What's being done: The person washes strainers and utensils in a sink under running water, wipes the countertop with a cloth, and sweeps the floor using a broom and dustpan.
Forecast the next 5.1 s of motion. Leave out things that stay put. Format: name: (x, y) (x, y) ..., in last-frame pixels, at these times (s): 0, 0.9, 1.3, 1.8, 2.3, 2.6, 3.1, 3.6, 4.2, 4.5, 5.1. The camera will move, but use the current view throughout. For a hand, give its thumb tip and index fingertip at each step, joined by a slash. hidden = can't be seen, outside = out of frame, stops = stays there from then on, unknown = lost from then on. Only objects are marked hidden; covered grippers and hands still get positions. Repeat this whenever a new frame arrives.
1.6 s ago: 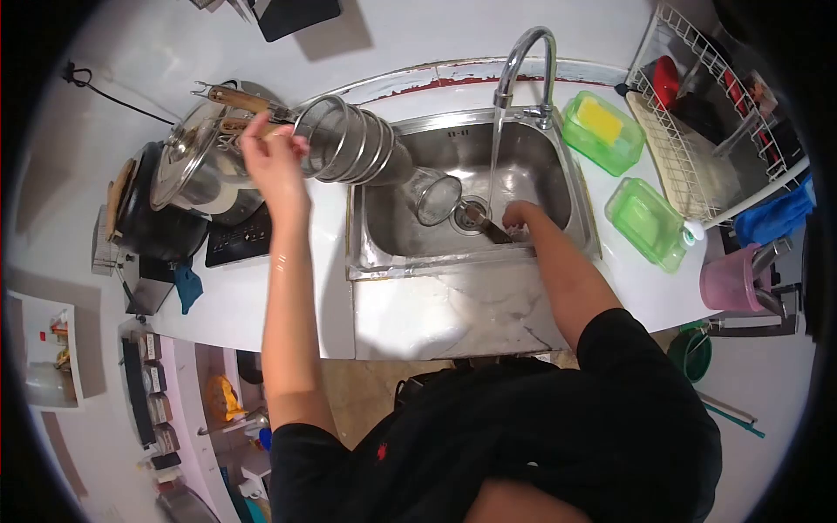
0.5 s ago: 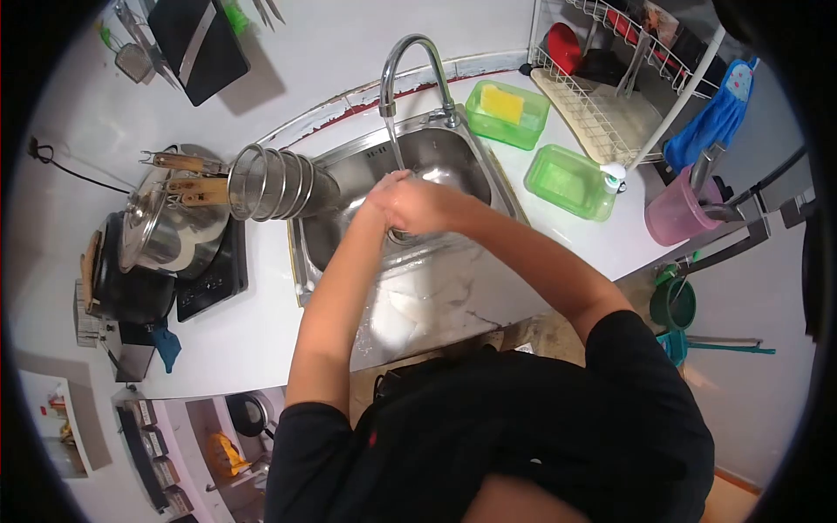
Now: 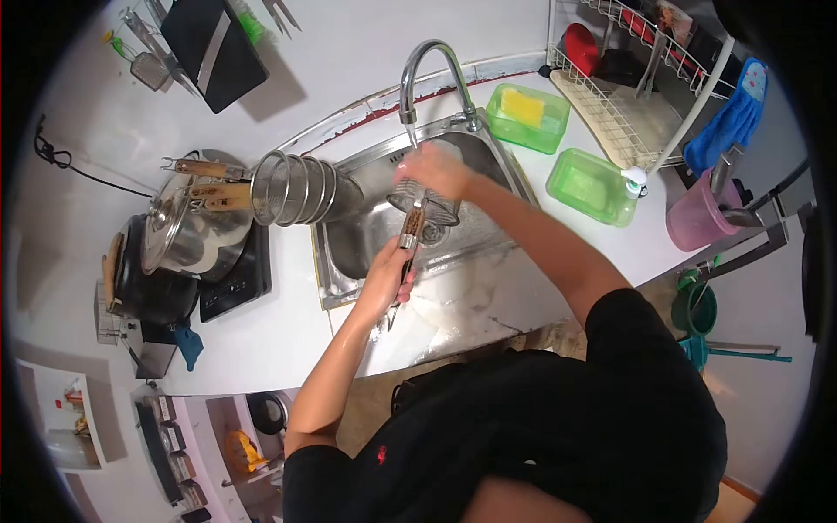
mesh noodle strainer with dark handle: (426, 203) (399, 155) (429, 209) (439, 181) (399, 159) (405, 177) (428, 218) (419, 193) (270, 155) (239, 177) (266, 189)
left hand: (410, 253)/(417, 250) (364, 220)/(391, 239) (400, 207)/(417, 212) (406, 191)/(419, 210) (348, 207)/(367, 225) (362, 220)/(377, 234) (423, 179)/(425, 175) (375, 142)/(392, 143) (238, 182)/(228, 156) (219, 206)/(220, 192) (245, 243)/(237, 228)
right hand: (407, 175)/(409, 173) (420, 124)/(406, 132) (397, 160)/(396, 167) (409, 151)/(434, 133) (427, 149)/(397, 160) (422, 178)/(408, 181) (403, 141)/(396, 152) (432, 170)/(426, 159) (413, 167)/(418, 177) (412, 165)/(418, 180) (444, 157)/(446, 152)

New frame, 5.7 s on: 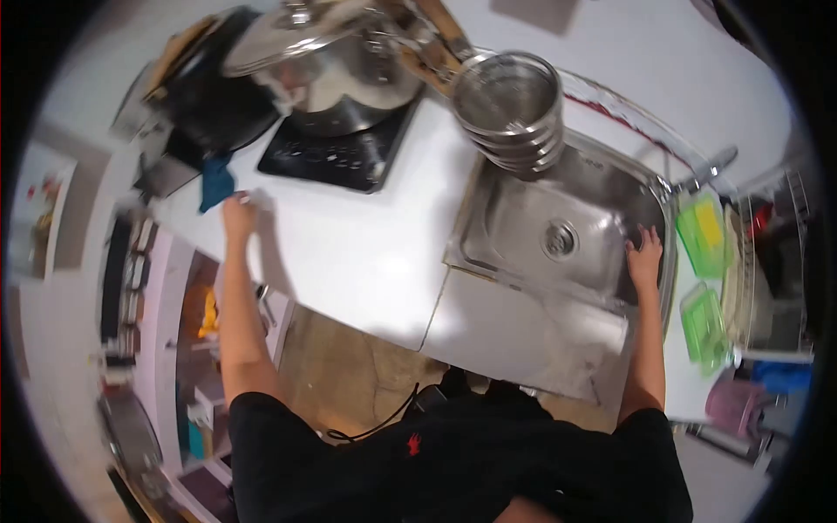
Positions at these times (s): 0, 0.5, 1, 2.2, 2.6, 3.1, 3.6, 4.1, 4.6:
green plastic tray with soap pump bottle: (704, 327) (704, 327) (705, 325) (740, 237) (720, 234) (722, 223) (721, 232) (749, 233) (717, 235)
green plastic container with yellow sponge: (704, 233) (704, 233) (704, 233) (704, 233) (704, 233) (704, 233) (704, 233) (707, 250) (713, 242)
dark teal cloth: (216, 182) (246, 175) (538, 326) (672, 376) (674, 378) (672, 378) (671, 376) (666, 374) (663, 379)
left hand: (249, 202)/(247, 194) (260, 195)/(256, 198) (545, 293)/(542, 263) (661, 407)/(680, 390) (666, 409)/(687, 390) (671, 407)/(690, 386) (674, 393)/(687, 380) (713, 233)/(708, 221) (679, 365)/(690, 357)
right hand: (631, 242)/(642, 224) (701, 362)/(708, 356) (717, 366)/(715, 359) (752, 280)/(762, 269) (734, 278)/(733, 277) (742, 262)/(737, 255) (739, 265)/(735, 267) (758, 275)/(754, 269) (731, 266)/(738, 274)

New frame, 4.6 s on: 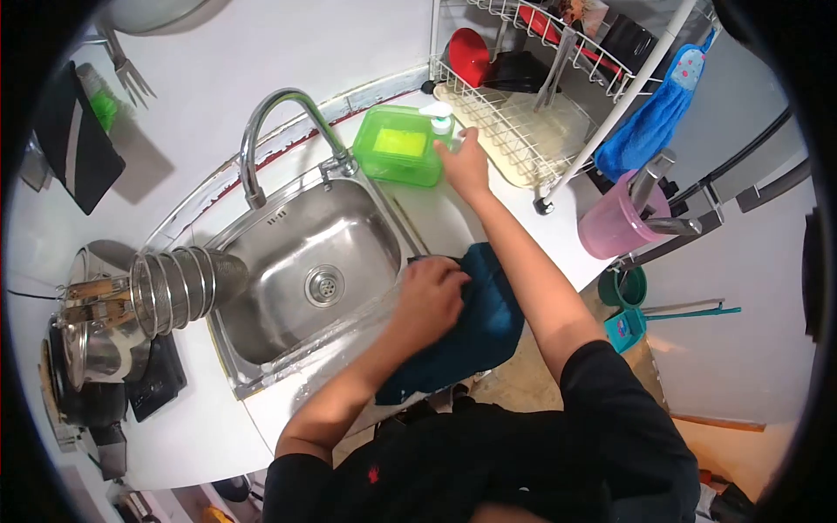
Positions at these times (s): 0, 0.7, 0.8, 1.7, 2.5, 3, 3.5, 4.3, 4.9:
green plastic tray with soap pump bottle: (402, 140) (500, 205) (523, 206) (526, 225) (438, 145) (418, 162) stops
green plastic container with yellow sponge: (398, 154) (495, 219) (515, 218) (512, 235) (440, 161) (415, 172) stops
dark teal cloth: (460, 324) (455, 308) (444, 287) (438, 162) (249, 466) (241, 464) (342, 372) (451, 323) (451, 323)
left hand: (458, 299)/(465, 279) (476, 290)/(462, 250) (466, 265)/(456, 228) (456, 155)/(451, 135) (224, 504)/(207, 500) (239, 476)/(221, 472) (339, 410)/(337, 374) (164, 378)/(166, 359) (127, 323)/(148, 300)
right hand: (439, 145)/(464, 136) (533, 226)/(533, 225) (550, 231)/(549, 235) (554, 250)/(553, 248) (474, 148)/(470, 146) (549, 277)/(562, 251) (577, 489)/(574, 492) (548, 387)/(525, 364) (215, 257)/(210, 270)

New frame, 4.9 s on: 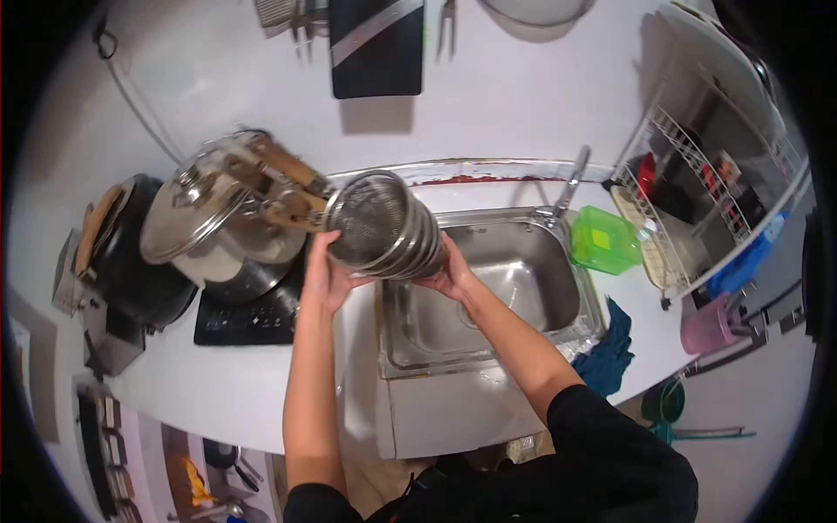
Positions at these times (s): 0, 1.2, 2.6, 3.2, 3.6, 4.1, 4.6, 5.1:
mesh noodle strainer with dark handle: (366, 220) (794, 218) (744, 159) hidden hidden hidden hidden hidden
stack of mesh strainers with wooden handles: (398, 235) (741, 227) (711, 184) (755, 251) (755, 251) hidden hidden hidden
teal long-handled dustpan: (658, 434) (658, 434) (658, 434) (658, 434) (658, 434) (658, 434) (736, 435) (728, 447)
right hand: (444, 233)/(416, 242) (743, 317)/(742, 300) (674, 432)/(668, 419) outside outside (716, 498)/(715, 496) (742, 440)/(742, 433) (744, 434)/(751, 419)

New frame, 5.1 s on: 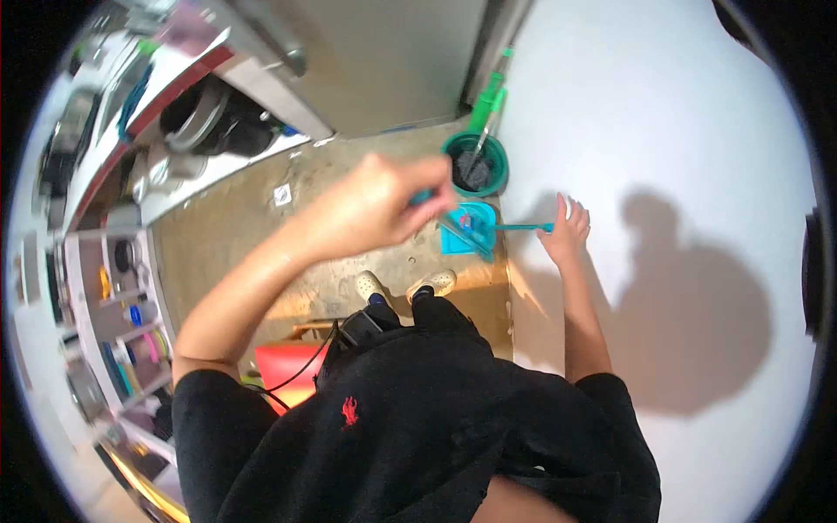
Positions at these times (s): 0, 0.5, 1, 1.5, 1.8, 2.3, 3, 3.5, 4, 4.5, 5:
teal broom: (451, 225) (445, 126) (352, 111) (320, 82) (338, 101) (326, 268) (296, 240) (289, 231) (273, 244) stops
left hand: (447, 206)/(439, 199) (89, 234)/(100, 215) (186, 254)/(192, 244) (143, 202)/(149, 200) (145, 176)/(148, 179) (159, 128)/(163, 124) (171, 138)/(168, 130) (163, 145)/(163, 132) (182, 142)/(183, 142) (183, 120)/(185, 112) (155, 164)/(159, 157)
right hand: (544, 229)/(562, 197) (317, 149)/(329, 172) (288, 72)/(287, 103) (242, 46)/(237, 71) (240, 84)/(229, 114) (183, 329)/(175, 324) (154, 201)/(161, 201) (183, 203)/(186, 205) (181, 214)/(185, 214) (175, 208)/(179, 207) (177, 207)/(182, 205)

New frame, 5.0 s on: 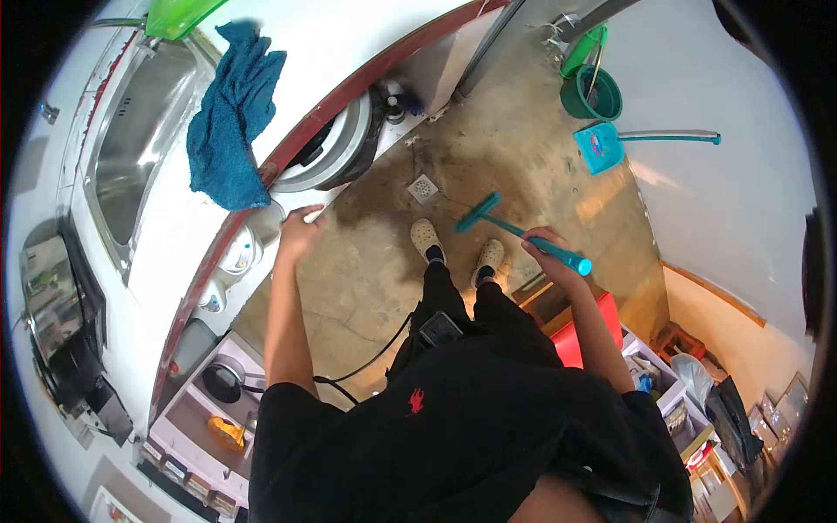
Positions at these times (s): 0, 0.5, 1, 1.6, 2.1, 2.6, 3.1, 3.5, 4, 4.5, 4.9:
teal broom: (523, 234) (417, 273) (384, 370) (315, 435) (271, 398) (309, 379) (417, 303) (509, 271) (621, 231) (656, 209) (674, 184)
left hand: (323, 222)/(310, 209) (418, 264)/(436, 273) (416, 407)/(418, 406) (344, 439)/(344, 436) (280, 389)/(282, 387) (334, 390)/(340, 395) (405, 318)/(402, 326) (512, 295)/(502, 294) (581, 282)/(573, 269) (626, 230)/(617, 231) (661, 264)/(650, 261)
right hand: (528, 245)/(529, 238) (421, 309)/(408, 293) (502, 278)/(496, 268) (422, 319)/(425, 313) (405, 345)/(410, 341) (517, 362)/(517, 352) (578, 335)/(579, 327) (600, 400)/(600, 392) (612, 396)/(612, 388) (688, 342)/(683, 337) (723, 297)/(725, 294)

